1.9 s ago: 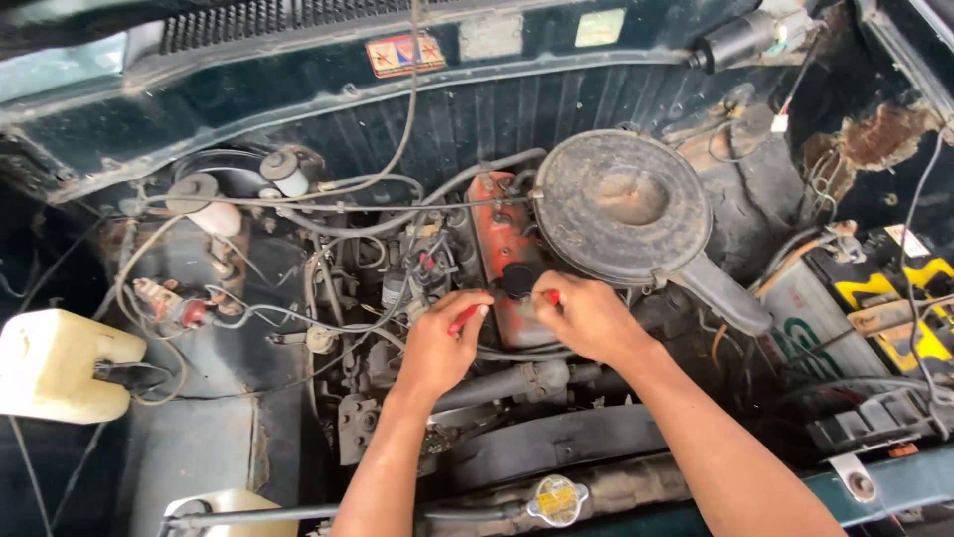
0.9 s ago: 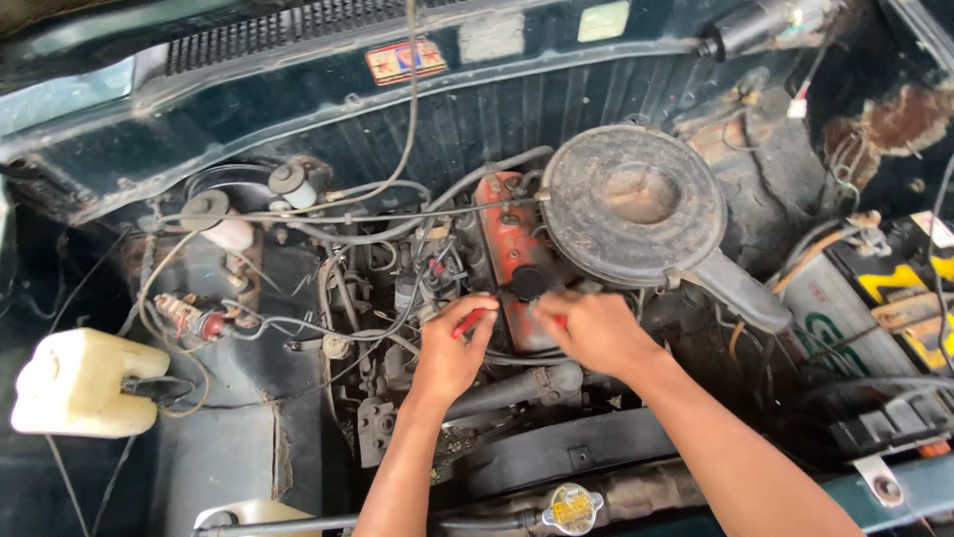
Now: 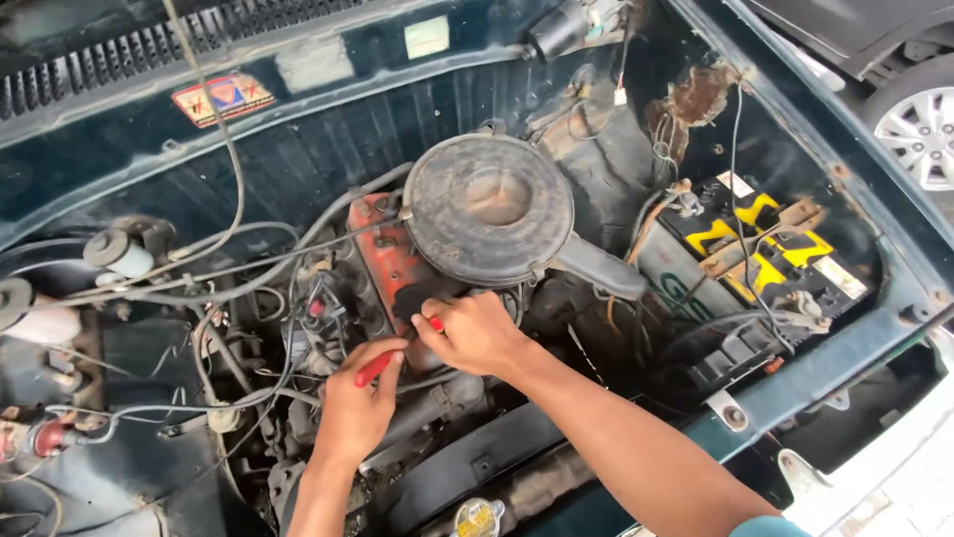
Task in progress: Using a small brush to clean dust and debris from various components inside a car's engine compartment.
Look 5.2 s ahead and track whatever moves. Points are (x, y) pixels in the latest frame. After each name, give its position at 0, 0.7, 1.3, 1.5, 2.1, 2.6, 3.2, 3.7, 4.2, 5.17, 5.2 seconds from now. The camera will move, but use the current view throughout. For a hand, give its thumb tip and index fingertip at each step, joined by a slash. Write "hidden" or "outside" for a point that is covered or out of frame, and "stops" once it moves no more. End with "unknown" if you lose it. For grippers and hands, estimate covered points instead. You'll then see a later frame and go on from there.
red-handled brush with dark bristles: (374, 367) (377, 368) (381, 370) (365, 365) (361, 365) (358, 361) (398, 340) (387, 335) (385, 333) (374, 330) (374, 330)
red-tipped brush with pale bristles: (435, 324) (433, 328) (429, 328) (436, 320) (431, 327) (459, 295) (453, 329) (448, 336) (461, 303) (445, 333) (452, 325)
left hand: (395, 359)/(405, 345) (392, 362)/(405, 353) (394, 364)/(410, 356) (383, 352)/(395, 342) (377, 354)/(390, 344) (371, 350)/(383, 340) (408, 324)/(415, 314) (396, 318)/(408, 309) (394, 317)/(405, 307) (388, 316)/(397, 307) (387, 315)/(396, 307)
right hand: (417, 319)/(434, 326) (415, 327)/(433, 327) (415, 326)/(441, 339) (416, 314)/(443, 329) (412, 336)/(441, 344) (450, 293)/(451, 308) (436, 326)/(454, 339) (434, 349)/(459, 352) (442, 306)/(461, 316) (434, 339)/(456, 350) (437, 344)/(466, 355)

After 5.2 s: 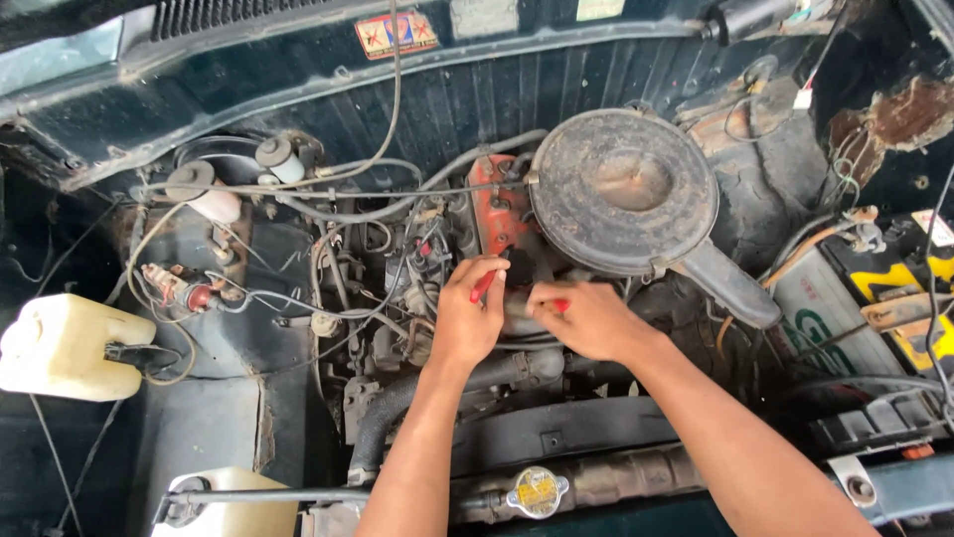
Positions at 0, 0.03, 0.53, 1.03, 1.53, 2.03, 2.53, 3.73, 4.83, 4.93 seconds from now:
red-tipped brush with pale bristles: (549, 306) (556, 300) (567, 290) (571, 297) (544, 318) (545, 307) (570, 291) (559, 276) (573, 261) (562, 263)
right hand: (537, 309)/(554, 325) (538, 314)/(562, 333) (559, 306)/(590, 327) (558, 306)/(576, 322) (532, 332)/(527, 344) (539, 316)/(549, 336) (557, 293)/(566, 312) (549, 282)/(554, 294) (563, 259)/(559, 261) (554, 271)/(543, 252)

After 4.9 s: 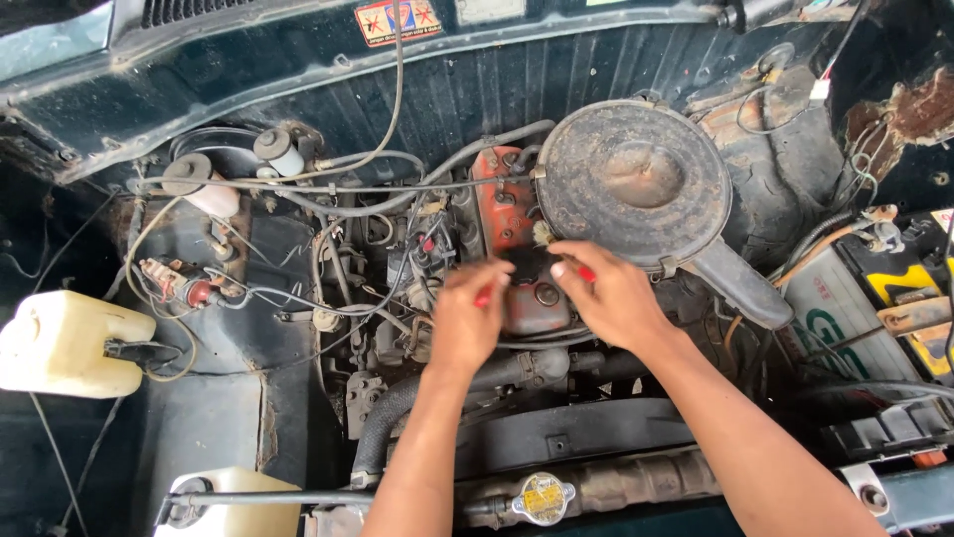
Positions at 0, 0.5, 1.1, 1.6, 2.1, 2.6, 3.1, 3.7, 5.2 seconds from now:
red-handled brush with dark bristles: (486, 292) (467, 274) (474, 274) (480, 286) (510, 305) (517, 301) (479, 279) (476, 280) (487, 288)
red-tipped brush with pale bristles: (568, 260) (542, 286) (555, 283) (565, 287) (580, 281) (566, 270) (544, 294) (553, 292) (574, 273)
left hand: (507, 280)/(516, 268) (485, 262)/(494, 253) (484, 264)/(494, 252) (495, 269)/(504, 255) (531, 301)/(544, 292) (540, 301)/(556, 294) (492, 268)/(501, 261) (490, 266)/(499, 263) (502, 274)/(510, 269)
right hand: (560, 268)/(549, 249) (543, 302)/(525, 291) (560, 305)/(540, 292) (571, 298)/(548, 301) (582, 281)/(569, 290) (562, 273)/(558, 275) (540, 292)/(524, 301) (541, 290)/(520, 289) (575, 266)/(553, 272)

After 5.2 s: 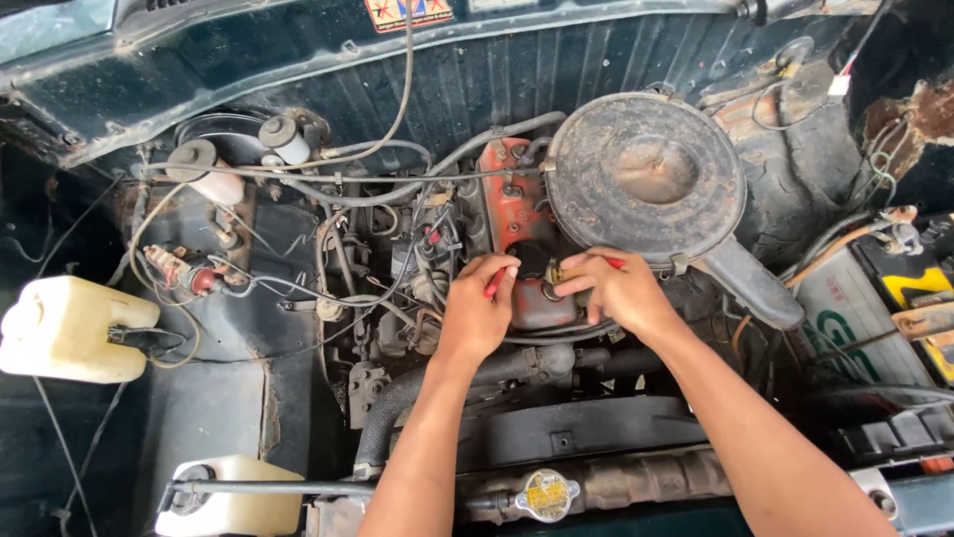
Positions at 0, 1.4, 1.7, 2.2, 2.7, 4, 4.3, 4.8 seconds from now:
red-handled brush with dark bristles: (495, 282) (491, 262) (507, 252) (539, 241) (542, 251) (543, 259) stops
red-tipped brush with pale bristles: (584, 268) (600, 285) (576, 285) (562, 300) (568, 291) (586, 278) (583, 271) (592, 281)
left hand: (511, 269)/(519, 263) (499, 258)/(504, 265) (523, 275)/(499, 282) (548, 281)/(526, 267) (550, 277)/(525, 269) (546, 281)/(523, 251) (547, 279)/(520, 253) (540, 283)/(519, 274)
right hand: (586, 262)/(563, 267) (594, 278)/(584, 296) (563, 292)/(583, 294) (568, 296)/(592, 315) (567, 293)/(592, 307) (575, 281)/(606, 302) (572, 276)/(601, 294) (570, 275)/(591, 288)

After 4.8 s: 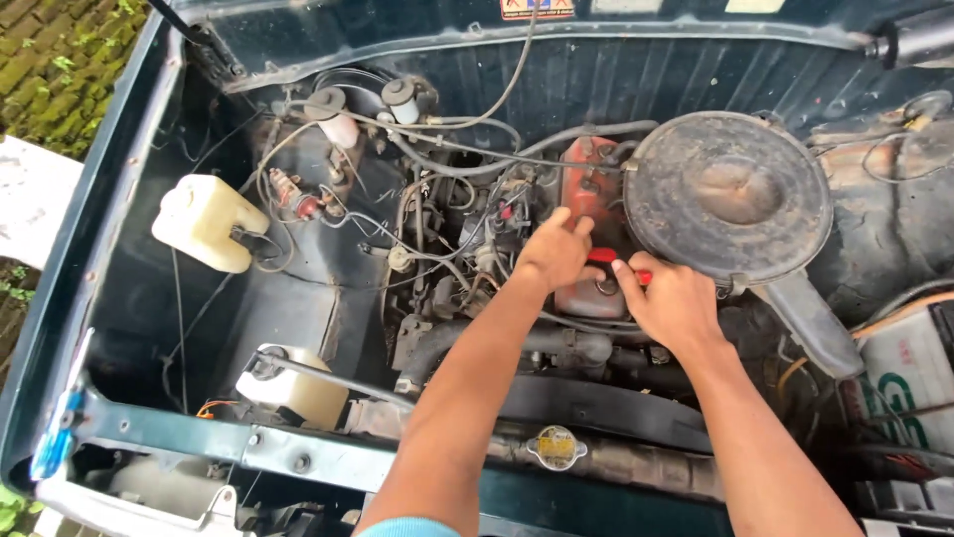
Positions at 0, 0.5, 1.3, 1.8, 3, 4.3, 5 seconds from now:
red-handled brush with dark bristles: (601, 257) (522, 227) (552, 273) (551, 277) (562, 279) (558, 276) (549, 266)
red-tipped brush with pale bristles: (639, 277) (606, 268) (643, 272) (637, 284) (656, 277) (654, 274) (604, 294)
left hand: (590, 275)/(573, 263) (531, 223)/(545, 221) (572, 277)/(574, 269) (570, 278)/(570, 278) (580, 279)/(594, 279) (578, 277)/(591, 275) (569, 262)/(578, 259)
right hand: (620, 268)/(637, 284) (600, 258)/(585, 279) (640, 262)/(649, 294) (616, 280)/(610, 300) (647, 282)/(664, 319) (656, 279)/(671, 298) (594, 287)/(603, 309)

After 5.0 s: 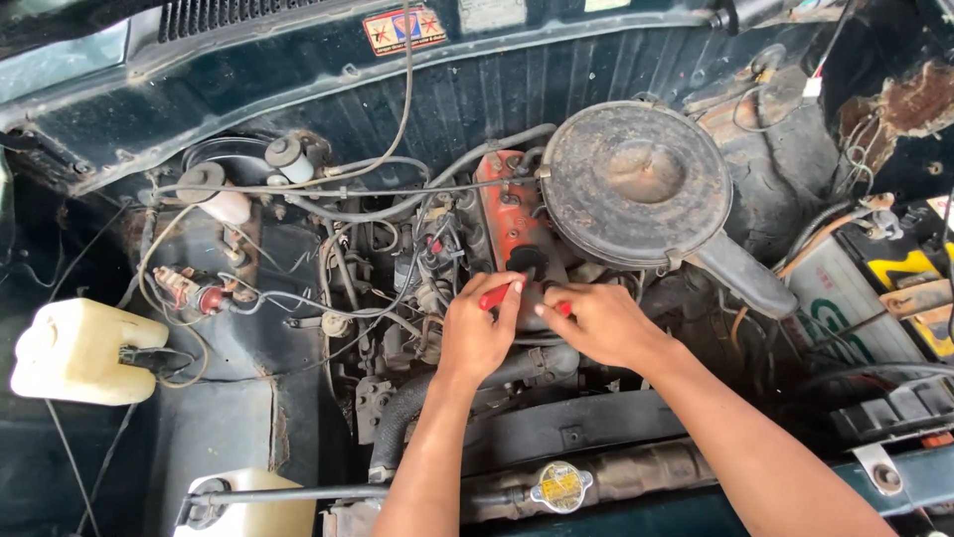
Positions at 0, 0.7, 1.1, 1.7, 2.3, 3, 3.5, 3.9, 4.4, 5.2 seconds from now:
red-tipped brush with pale bristles: (559, 307) (566, 306) (568, 291) (566, 301) (562, 302) (562, 302) (571, 293) (575, 286) (585, 261) (652, 223)
left hand: (515, 285)/(523, 279) (504, 278)/(514, 270) (500, 274)/(509, 265) (507, 281)/(515, 275) (498, 273)/(507, 262) (498, 279)/(504, 281) (501, 288)/(517, 299) (500, 277)/(510, 268) (518, 288)/(526, 281) (517, 288)/(526, 283)
right hand: (547, 303)/(562, 323) (550, 300)/(570, 320) (549, 287)/(564, 302) (551, 299)/(564, 321) (543, 298)/(558, 309) (543, 303)/(554, 318) (564, 303)/(581, 310) (559, 291)/(563, 306) (576, 260)/(568, 265) (656, 231)/(642, 241)

